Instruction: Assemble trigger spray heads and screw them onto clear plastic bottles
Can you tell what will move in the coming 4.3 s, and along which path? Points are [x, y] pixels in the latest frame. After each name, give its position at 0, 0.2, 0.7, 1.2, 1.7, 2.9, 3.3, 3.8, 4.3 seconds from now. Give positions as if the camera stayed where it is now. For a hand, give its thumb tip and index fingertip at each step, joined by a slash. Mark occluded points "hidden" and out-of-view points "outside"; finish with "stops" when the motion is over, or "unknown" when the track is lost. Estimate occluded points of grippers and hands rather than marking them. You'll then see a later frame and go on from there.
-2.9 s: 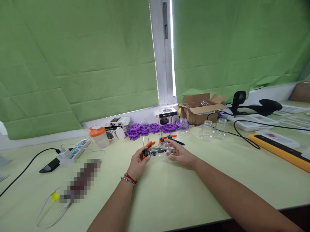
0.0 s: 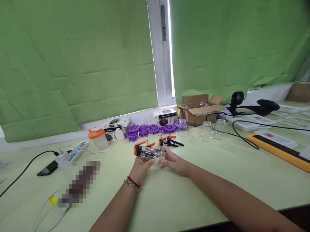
black and orange trigger spray head: [142, 151] [135, 147] [130, 143] [130, 138] stops
clear plastic bottle: [155, 155] [147, 152] [134, 152] [133, 148] [134, 144] [134, 148] stops
black and orange trigger spray head: [151, 146] [151, 146] [151, 146] [151, 146] [151, 146] [152, 154] stops
clear plastic bottle: [205, 132] [205, 132] [205, 132] [205, 132] [203, 131] [203, 127] [192, 127] [183, 142] [175, 153]
left hand: [154, 159]/[153, 151] [148, 153]/[147, 149] [137, 149]/[129, 145] [135, 148]/[129, 145] [142, 147]/[139, 139] [152, 158]/[151, 154] [152, 158]/[150, 155] [151, 157]/[147, 151] [152, 160]/[149, 152]
right hand: [163, 160]/[158, 147] [161, 162]/[160, 145] [185, 139]/[186, 133] [198, 135]/[211, 131] [196, 137]/[209, 132] [196, 132]/[209, 130] [187, 134]/[195, 125] [190, 153]/[182, 136] [181, 160]/[172, 144]

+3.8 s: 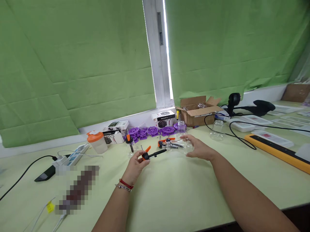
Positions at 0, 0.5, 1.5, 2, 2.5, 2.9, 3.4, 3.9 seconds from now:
clear plastic bottle: [181, 144] [173, 155] [166, 157] stops
left hand: [150, 160]/[147, 154] [151, 162]/[149, 155] [153, 160]/[152, 154] [154, 161]/[153, 155] [155, 164]/[153, 156] stops
right hand: [189, 154]/[181, 138] [180, 163]/[171, 147] [171, 165]/[167, 148] [168, 152]/[166, 149] unknown

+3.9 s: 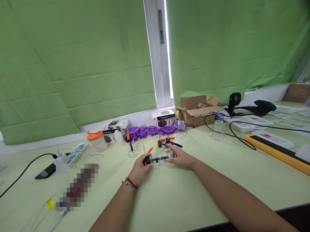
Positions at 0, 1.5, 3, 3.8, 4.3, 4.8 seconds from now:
right hand: [168, 160]/[166, 146] [170, 163]/[166, 151] [171, 165]/[167, 149] [171, 157]/[167, 147] [171, 162]/[168, 151] [169, 154]/[168, 156]

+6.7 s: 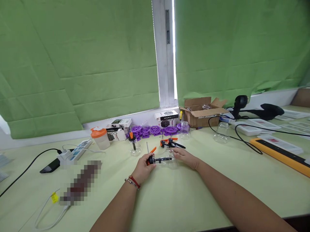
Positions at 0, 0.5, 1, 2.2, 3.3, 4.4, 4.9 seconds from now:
black and orange trigger spray head: [155, 159] [155, 159] [155, 159] [156, 160] [154, 151] [147, 140] [146, 137]
clear plastic bottle: [168, 159] [168, 159] [169, 160] [169, 159] [155, 163] [149, 150] [148, 147]
left hand: [156, 165]/[155, 155] [157, 165]/[156, 155] [157, 165]/[156, 155] [156, 165]/[157, 156] [153, 155]/[148, 150] [150, 153]/[147, 150] [153, 159]/[153, 150]
right hand: [173, 155]/[169, 152] [173, 162]/[171, 156] [171, 155]/[171, 158] [171, 153]/[171, 157] [162, 171]/[158, 155] [162, 170]/[157, 156] [162, 170]/[157, 158]

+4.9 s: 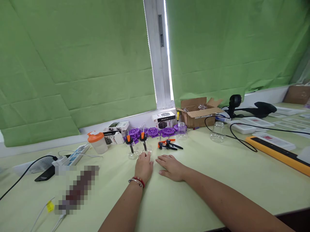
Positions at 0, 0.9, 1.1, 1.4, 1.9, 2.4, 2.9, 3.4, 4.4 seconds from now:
clear plastic bottle: [182, 131] [182, 131] [181, 131] [180, 131] [184, 131] [174, 159] [169, 165] stops
black and orange trigger spray head: [171, 144] [171, 144] [171, 144] [171, 144] [171, 144] [171, 144] [171, 144] [171, 144] [151, 157]
left hand: [151, 161]/[151, 153] [156, 167]/[156, 168] [156, 168]/[156, 167] [156, 167]/[157, 166] [156, 168]/[156, 167] [156, 169]/[156, 168] [156, 169]/[156, 169] [156, 169]/[156, 168] [135, 153]/[143, 148]
right hand: [160, 173]/[155, 160] [183, 138]/[191, 133] [179, 138]/[189, 130] [178, 138]/[187, 130] [180, 137]/[188, 132] [178, 170]/[179, 157] [177, 170]/[174, 153] [178, 147]/[177, 147] [167, 157]/[162, 155]

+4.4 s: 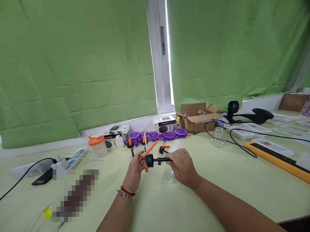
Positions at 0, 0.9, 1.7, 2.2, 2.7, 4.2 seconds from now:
clear plastic bottle: [170, 173] [170, 169] [171, 163] [171, 164] [167, 168] [165, 169]
black and orange trigger spray head: [154, 160] [140, 166] [142, 167] [143, 168] [148, 170] [152, 170]
left hand: [137, 157]/[145, 151] [137, 156]/[138, 162] [139, 156]/[140, 164] [141, 156]/[141, 164] [146, 158]/[146, 166] [156, 176]/[153, 169]
right hand: [170, 161]/[165, 159] [176, 183]/[170, 165] [176, 173]/[171, 155] [176, 175]/[170, 155] [173, 181]/[165, 158] [169, 181]/[163, 158]

